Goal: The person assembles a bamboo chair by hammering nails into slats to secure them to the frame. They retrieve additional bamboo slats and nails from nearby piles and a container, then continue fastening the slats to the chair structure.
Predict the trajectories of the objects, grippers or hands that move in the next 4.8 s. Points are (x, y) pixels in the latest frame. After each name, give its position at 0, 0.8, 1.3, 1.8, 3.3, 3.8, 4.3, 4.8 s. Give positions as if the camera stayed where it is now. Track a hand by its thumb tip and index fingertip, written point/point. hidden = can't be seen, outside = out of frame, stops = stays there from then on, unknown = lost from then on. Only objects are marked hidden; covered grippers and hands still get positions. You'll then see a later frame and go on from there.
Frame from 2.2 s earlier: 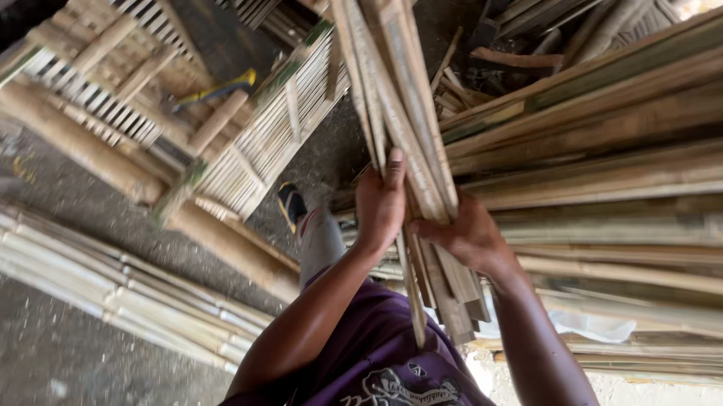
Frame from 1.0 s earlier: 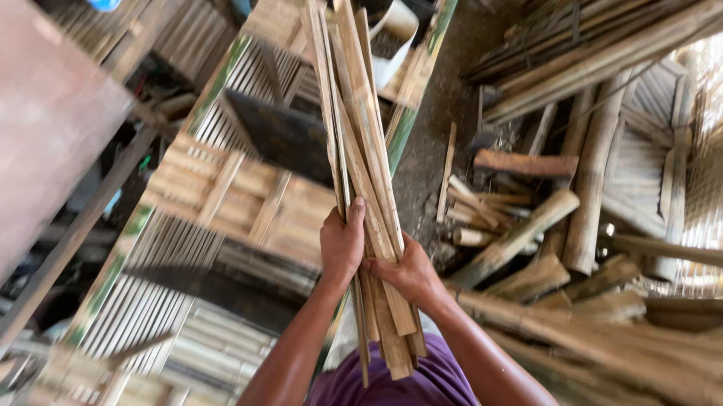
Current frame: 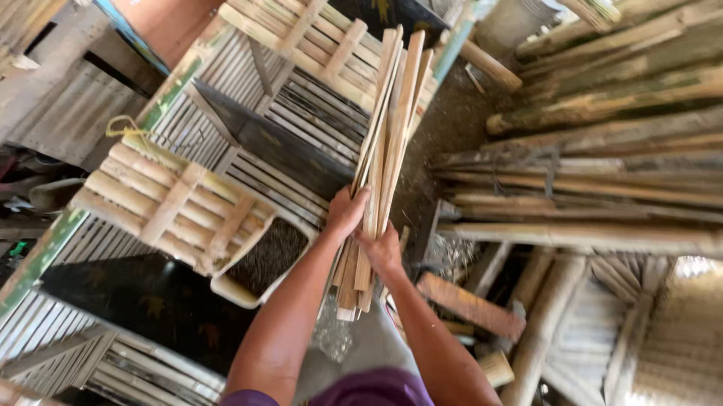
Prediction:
bundle of bamboo slats: (381, 167) (342, 147) (354, 146) stops
left hand: (370, 185)/(362, 192) (330, 194)/(313, 187) (220, 299)/(221, 285) outside outside outside outside outside
right hand: (355, 233)/(371, 219) (346, 195)/(367, 192) (224, 282)/(221, 278) outside outside outside outside outside

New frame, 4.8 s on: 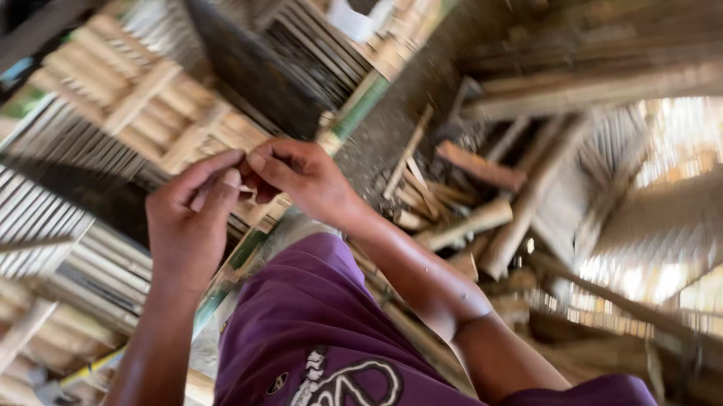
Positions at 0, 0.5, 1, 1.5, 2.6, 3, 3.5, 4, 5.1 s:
left hand: (232, 181)/(237, 158) (329, 232)/(341, 220) (294, 203)/(311, 184) (213, 170)/(216, 145) outside outside outside outside outside
right hand: (261, 158)/(250, 170) (353, 233)/(331, 238) (337, 191)/(316, 199) (230, 149)/(226, 159) outside outside outside outside outside

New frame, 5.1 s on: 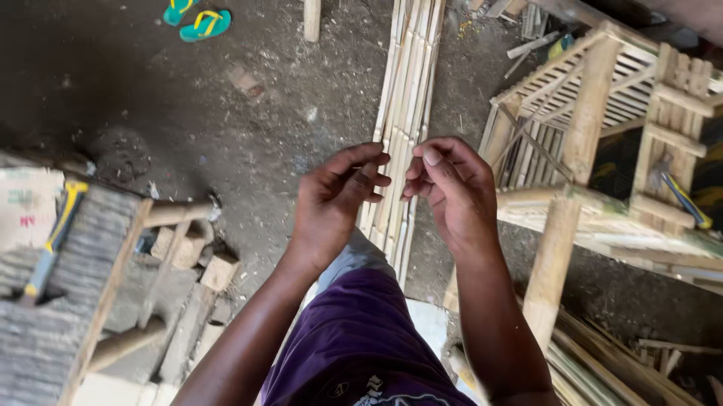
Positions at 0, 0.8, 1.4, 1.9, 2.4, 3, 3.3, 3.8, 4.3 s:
cut-open dark container with yellow label: hidden (567, 59) (567, 59) (567, 59) (567, 59) (567, 59) (567, 59) (567, 59) (547, 72)
left hand: (368, 169)/(378, 149) outside outside outside outside outside outside (544, 66)/(534, 73) (533, 71)/(521, 81)
right hand: (431, 157)/(420, 154) outside outside outside outside outside outside (586, 51)/(582, 55) (589, 59)/(586, 64)

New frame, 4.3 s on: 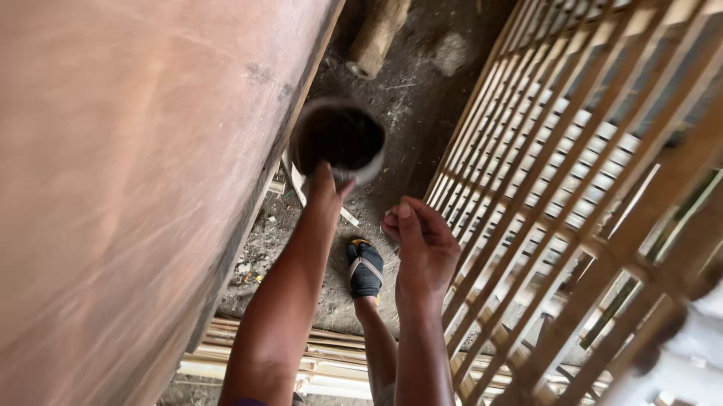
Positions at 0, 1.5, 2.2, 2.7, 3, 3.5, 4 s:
cut-open dark container with yellow label: (338, 142) outside outside outside outside outside outside
left hand: (329, 159)/(341, 170) outside outside outside outside outside outside
right hand: (404, 209)/(404, 200) outside outside outside outside outside outside

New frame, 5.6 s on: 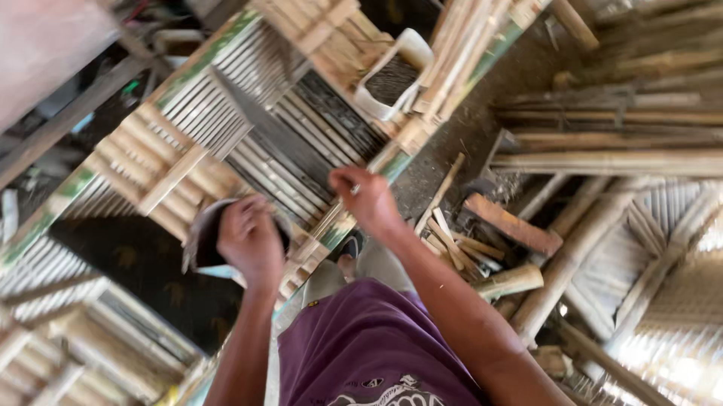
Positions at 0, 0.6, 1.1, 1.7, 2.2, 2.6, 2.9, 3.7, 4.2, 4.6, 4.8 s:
cut-open dark container with yellow label: (229, 239) (235, 225) stops
single bamboo slat: hidden hidden (476, 30) (515, 34) (520, 30) (501, 17) outside (155, 291) (135, 319) stops
single bamboo slat: hidden hidden hidden hidden (485, 21) (498, 10) outside (162, 307) (137, 314) (121, 318) (114, 320)
left hand: (262, 206)/(261, 199) (424, 112)/(415, 98) (434, 124)/(427, 115) (429, 110)/(419, 86) (452, 88)/(458, 93) (461, 81)/(468, 96) (448, 74)/(450, 100) (209, 286)/(197, 287) (196, 306)/(197, 301) (225, 262)/(227, 253) (240, 248)/(241, 239)
right hand: (336, 182)/(334, 174) (473, 75)/(467, 76) (436, 92)/(438, 98) (489, 95)/(487, 107) (496, 93)/(486, 105) (487, 72)/(475, 88) (463, 55)/(462, 77) (219, 281)/(217, 266) (227, 289)/(214, 274) (229, 257)/(230, 252) (269, 202)/(263, 199)

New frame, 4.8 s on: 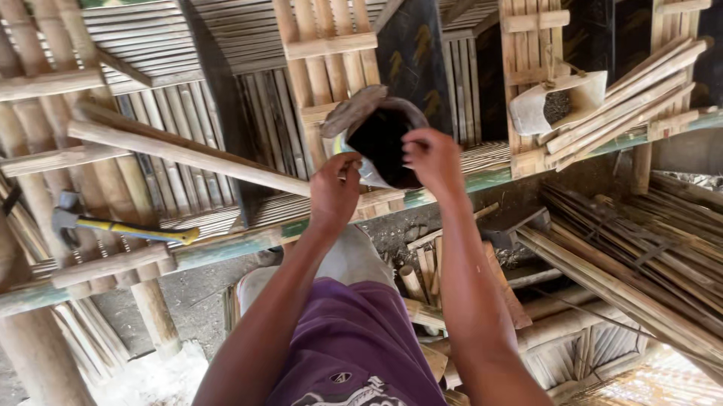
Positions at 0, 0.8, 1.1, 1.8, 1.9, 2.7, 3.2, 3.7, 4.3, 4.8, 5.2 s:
left hand: (355, 163)/(359, 155) (339, 149)/(341, 140) (336, 145)/(339, 136) (358, 137)/(364, 129) (361, 138)/(365, 131) (342, 153)/(326, 147) (344, 154)/(329, 149) stops
right hand: (406, 141)/(401, 134) (333, 148)/(334, 149) (331, 147)/(331, 145) (390, 127)/(383, 134) (391, 131)/(383, 136) (338, 155)/(332, 135) (381, 184)/(376, 182) (355, 171)/(342, 158) (381, 183)/(379, 187) (374, 183)/(374, 185) (348, 147)/(347, 146)

